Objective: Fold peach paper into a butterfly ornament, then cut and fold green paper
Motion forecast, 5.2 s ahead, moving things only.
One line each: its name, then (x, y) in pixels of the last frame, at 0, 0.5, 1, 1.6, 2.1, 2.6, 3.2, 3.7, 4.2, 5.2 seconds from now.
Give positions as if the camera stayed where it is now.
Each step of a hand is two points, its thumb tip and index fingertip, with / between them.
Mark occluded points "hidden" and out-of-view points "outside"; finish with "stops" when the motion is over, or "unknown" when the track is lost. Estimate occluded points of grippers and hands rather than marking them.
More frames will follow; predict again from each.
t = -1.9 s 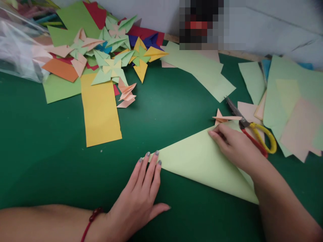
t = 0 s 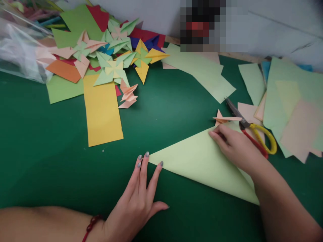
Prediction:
left hand: (167, 206)/(162, 165) (167, 205)/(152, 167) (168, 204)/(156, 163) (167, 203)/(157, 165) (167, 203)/(156, 163) (168, 201)/(158, 165) (167, 202)/(157, 164) (164, 201)/(163, 166) (168, 197)/(164, 166) (157, 163)/(161, 165)

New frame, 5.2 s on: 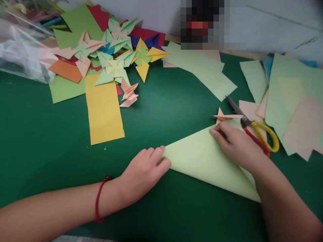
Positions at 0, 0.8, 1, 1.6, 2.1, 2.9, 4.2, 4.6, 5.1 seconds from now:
left hand: (158, 160)/(162, 163) (166, 163)/(171, 152) (159, 162)/(175, 152) (167, 164)/(177, 152) (171, 164)/(176, 152) (185, 167)/(188, 163) (189, 175)/(195, 150) (184, 174)/(192, 152) (183, 167)/(191, 150)

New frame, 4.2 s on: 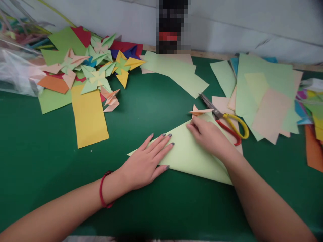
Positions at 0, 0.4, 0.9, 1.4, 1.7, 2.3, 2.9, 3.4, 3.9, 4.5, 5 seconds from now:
left hand: (169, 168)/(174, 145) (165, 167)/(172, 146) (164, 162)/(171, 145) (169, 167)/(172, 144) (170, 164)/(172, 143) (171, 165)/(177, 147) (178, 168)/(179, 146) (181, 171)/(190, 157) (187, 183)/(195, 162) (189, 195)/(200, 175) (189, 196)/(202, 178)

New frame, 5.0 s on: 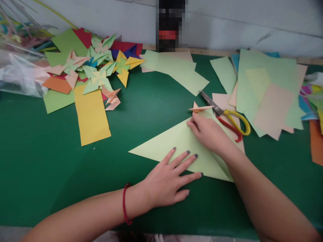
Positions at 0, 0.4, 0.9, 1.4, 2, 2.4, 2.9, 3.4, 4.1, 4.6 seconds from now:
left hand: (190, 192)/(202, 174) (194, 198)/(203, 174) (197, 207)/(203, 171) (198, 205)/(204, 173) (188, 154)/(196, 150) (192, 156)/(190, 132) (192, 156)/(188, 130) unknown
right hand: (190, 122)/(191, 127) (190, 122)/(191, 127) (190, 122)/(192, 127) (190, 121)/(191, 127) (190, 122)/(191, 127) (189, 121)/(192, 128) (189, 122)/(192, 127) (189, 122)/(194, 124) (189, 120)/(191, 117) (190, 120)/(192, 119)

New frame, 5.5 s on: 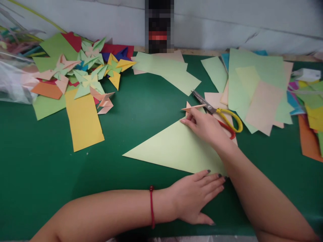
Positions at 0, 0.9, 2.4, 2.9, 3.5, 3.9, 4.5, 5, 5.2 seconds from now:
light green paper folded into a triangle: (181, 145) (181, 145) (182, 145) (182, 145) (183, 146) (184, 145) (183, 146) (188, 149) (186, 151)
left hand: (217, 225)/(224, 186) (218, 229)/(227, 192) (214, 202)/(215, 169) (211, 203)/(220, 178) (216, 218)/(224, 187) (218, 230)/(226, 191) (223, 228)/(231, 196) (174, 160)/(177, 140) (171, 160)/(177, 142)
right hand: (183, 120)/(187, 120) (185, 119)/(185, 118) (183, 118)/(183, 111) (184, 118)/(183, 110) (184, 118)/(184, 112) (184, 119)/(183, 111) (185, 119)/(185, 116) (196, 113)/(199, 104) (192, 111)/(192, 107)

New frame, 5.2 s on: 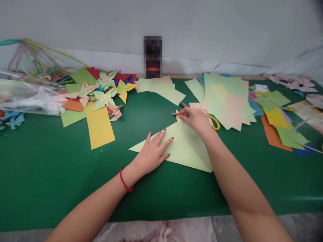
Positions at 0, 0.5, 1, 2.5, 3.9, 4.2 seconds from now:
folded peach paper butterfly piece: (180, 114) (178, 116) (170, 106) (170, 98) stops
right hand: (181, 116)/(181, 113) (178, 119)/(176, 116) (175, 110)/(168, 98) (178, 130)/(178, 130) (178, 130)/(172, 125) (179, 130)/(173, 125)

